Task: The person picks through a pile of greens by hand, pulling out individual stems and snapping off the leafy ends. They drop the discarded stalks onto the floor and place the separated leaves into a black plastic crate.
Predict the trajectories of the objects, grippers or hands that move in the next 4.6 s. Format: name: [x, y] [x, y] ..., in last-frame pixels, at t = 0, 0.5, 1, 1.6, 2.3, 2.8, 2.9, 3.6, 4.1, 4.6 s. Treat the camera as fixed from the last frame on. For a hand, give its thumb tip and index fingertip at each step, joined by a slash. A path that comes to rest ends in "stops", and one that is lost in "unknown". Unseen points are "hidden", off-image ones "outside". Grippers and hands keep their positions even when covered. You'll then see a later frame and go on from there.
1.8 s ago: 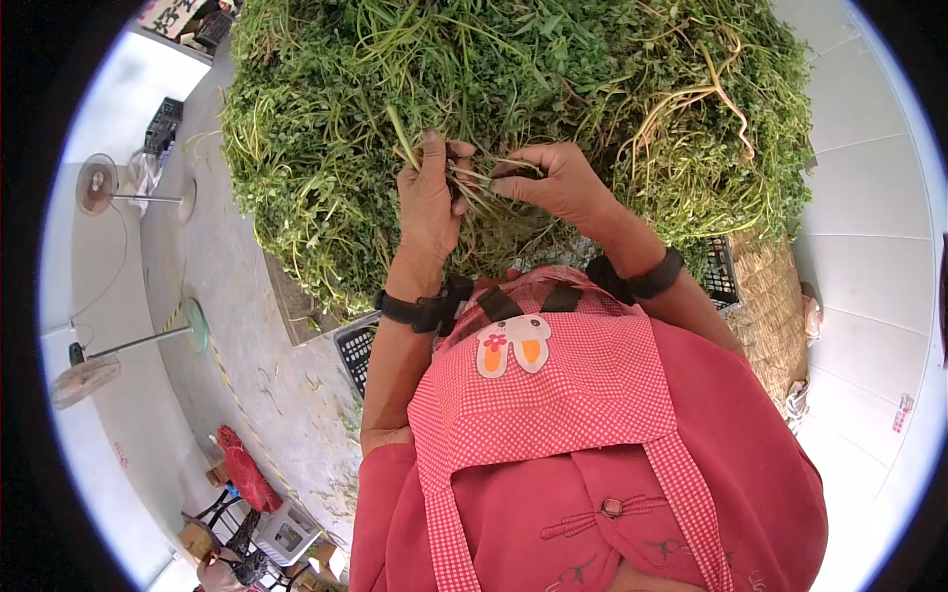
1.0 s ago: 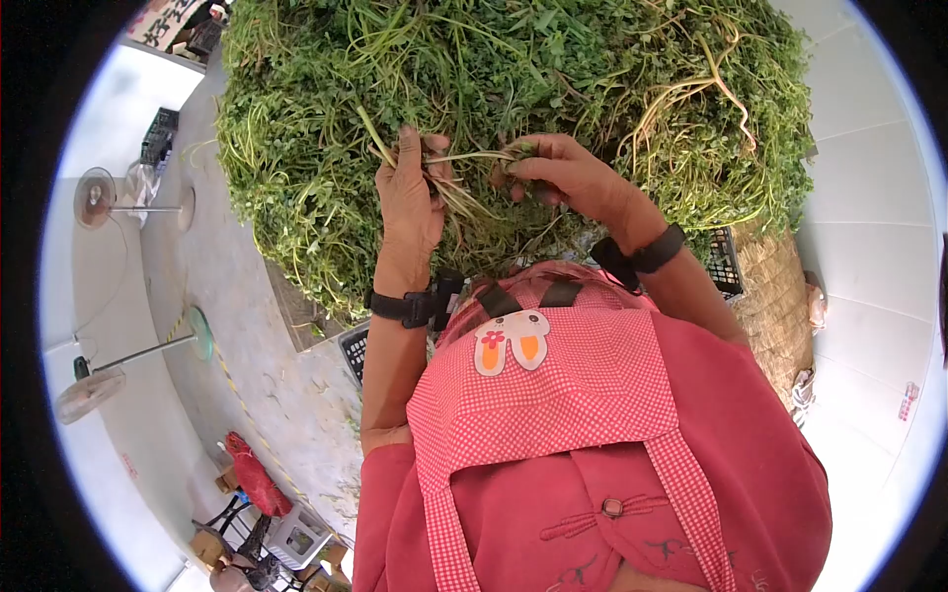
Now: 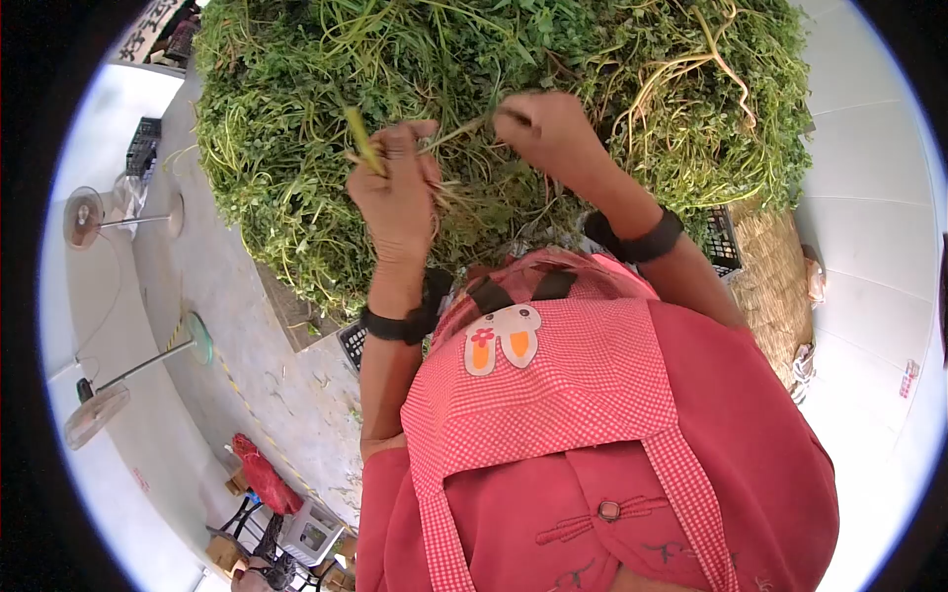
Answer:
bunch of green stems: [422, 184] [313, 245] [303, 255] [287, 274] [342, 269] [355, 277] [348, 281] [372, 247] [408, 199] [445, 199]
left hand: [388, 124]/[419, 132] [238, 190]/[264, 190] [237, 204]/[264, 204] [227, 223]/[250, 232] [296, 204]/[326, 211] [308, 215]/[337, 218] [299, 218]/[328, 221] [308, 191]/[336, 189] [333, 173]/[356, 157] [357, 169]/[388, 165]
right hand: [496, 123]/[496, 113] [542, 156]/[546, 134] [460, 225]/[467, 216] [471, 193]/[465, 210] [618, 271]/[622, 288] [561, 206]/[567, 194] [530, 169]/[535, 155] [679, 268]/[676, 270] [640, 224]/[634, 210] [533, 216]/[530, 185]

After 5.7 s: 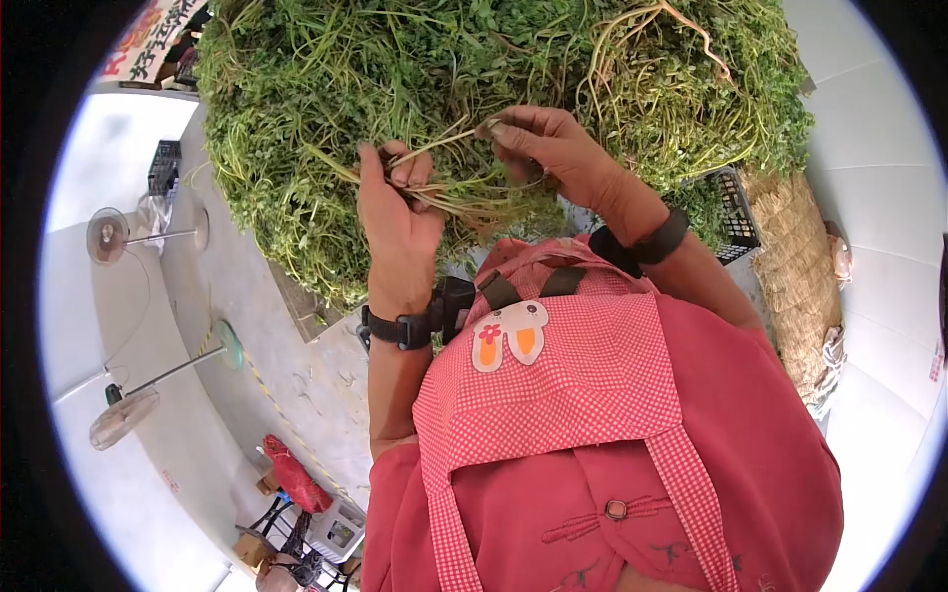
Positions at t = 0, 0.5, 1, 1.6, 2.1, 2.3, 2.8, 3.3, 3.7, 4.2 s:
bunch of green stems: [430, 192] [421, 171] [404, 168] [411, 159] [403, 171] [413, 169] [416, 164] [413, 170] [407, 169] [403, 169]
left hand: [361, 144]/[394, 152] [373, 122]/[411, 133] [354, 121]/[387, 137] [362, 118]/[397, 142] [343, 126]/[363, 141] [350, 119]/[370, 143] [357, 118]/[389, 140] [349, 118]/[378, 144] [346, 119]/[379, 144] [337, 123]/[368, 144]
right hand: [501, 131]/[485, 134] [460, 168]/[458, 166] [452, 153]/[446, 155] [453, 144]/[463, 136] [501, 110]/[488, 111] [480, 136]/[465, 144] [455, 164]/[444, 155] [499, 127]/[482, 139] [491, 153]/[488, 167] [510, 94]/[493, 93]

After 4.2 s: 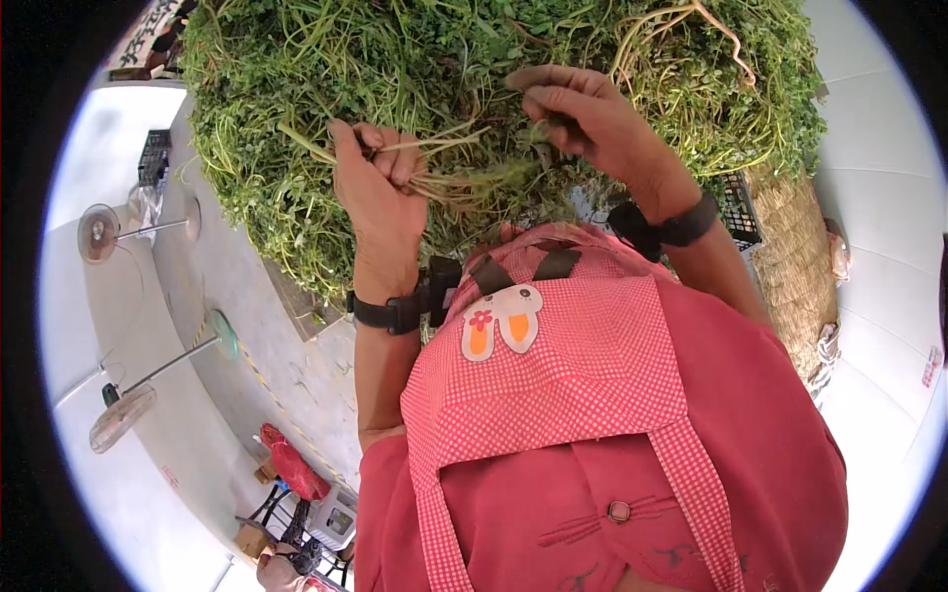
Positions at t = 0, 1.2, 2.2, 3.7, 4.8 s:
bunch of green stems: [412, 175] [403, 179] [401, 179] [389, 250] [387, 194]
handful of leafy tips: [551, 130] [508, 175] [520, 127] [509, 169] [508, 193]
left hand: [337, 122]/[373, 146] [323, 136]/[347, 149] [320, 143]/[343, 161] [268, 145]/[302, 222] [299, 140]/[307, 179]
right hand: [534, 94]/[514, 91] [479, 196]/[467, 174] [516, 140]/[517, 134] [482, 189]/[470, 198] [487, 215]/[468, 219]

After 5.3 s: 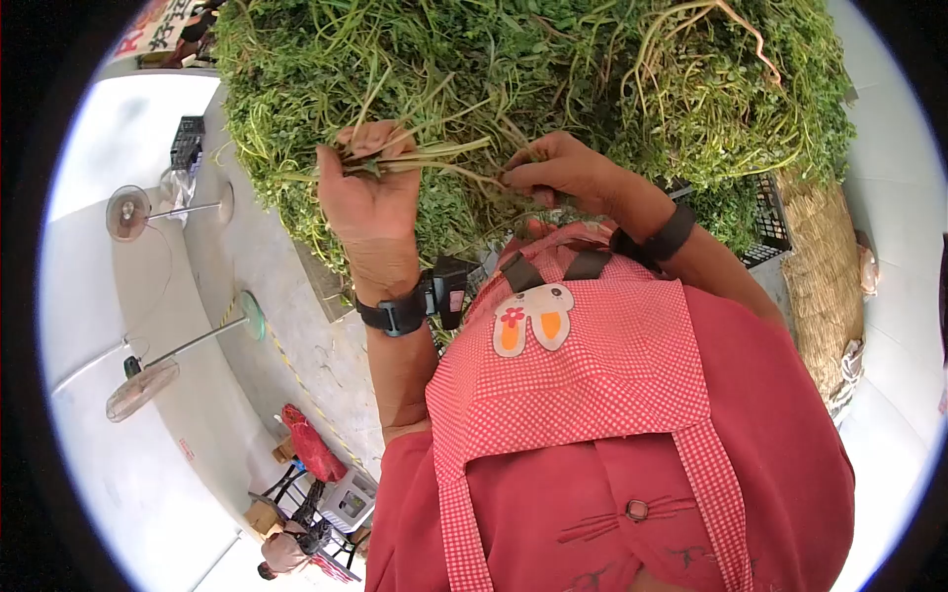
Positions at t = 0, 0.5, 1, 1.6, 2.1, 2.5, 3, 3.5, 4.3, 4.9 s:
bunch of green stems: [400, 155] [404, 149] [436, 134] [425, 139] [415, 132] [426, 143] [411, 140] [415, 178] [532, 218] [673, 229]
handful of leafy tips: [541, 185] [568, 144] [500, 134] [578, 153] [550, 168] [582, 155] [554, 164] [554, 195] [704, 214] [689, 195]
left hand: [321, 140]/[343, 145] [333, 147]/[367, 124] [390, 124]/[439, 95] [355, 140]/[390, 107] [337, 144]/[368, 102] [350, 145]/[375, 129] [340, 150]/[358, 127] [349, 162]/[351, 181] [537, 163]/[553, 197] [705, 214]/[685, 235]
right hand: [508, 181]/[505, 186] [553, 120]/[543, 122] [457, 150]/[457, 120] [560, 128]/[543, 122] [530, 184]/[520, 174] [574, 128]/[571, 141] [535, 180]/[512, 169] [539, 207]/[535, 204] [702, 199]/[686, 207] [696, 200]/[683, 192]

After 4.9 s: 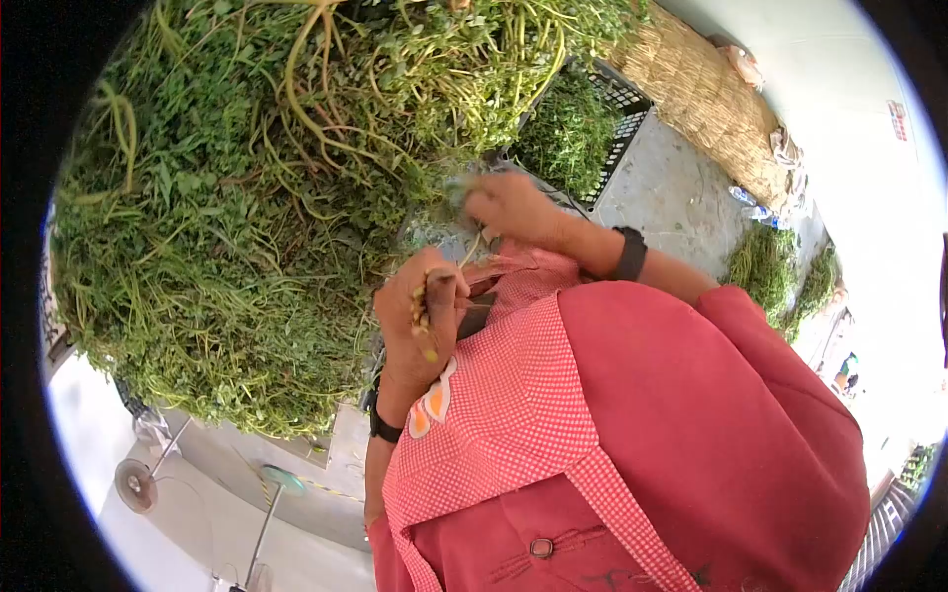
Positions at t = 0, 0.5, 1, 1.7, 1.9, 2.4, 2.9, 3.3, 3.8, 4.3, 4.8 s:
bunch of green stems: [430, 303] [359, 290] [378, 398] [399, 478] hidden hidden hidden hidden hidden hidden hidden
left hand: [446, 264]/[454, 286] [355, 263]/[387, 290] [377, 381]/[394, 386] [390, 473]/[398, 467] [392, 462]/[386, 472] [318, 460]/[307, 465] [316, 382]/[284, 401] stops
right hand: [472, 200]/[462, 195] [628, 105]/[638, 100] [448, 53]/[444, 62] [304, 15]/[306, 28] [267, 85]/[273, 98] [279, 164]/[288, 154] [319, 177]/[299, 139] [325, 174]/[299, 143] stops

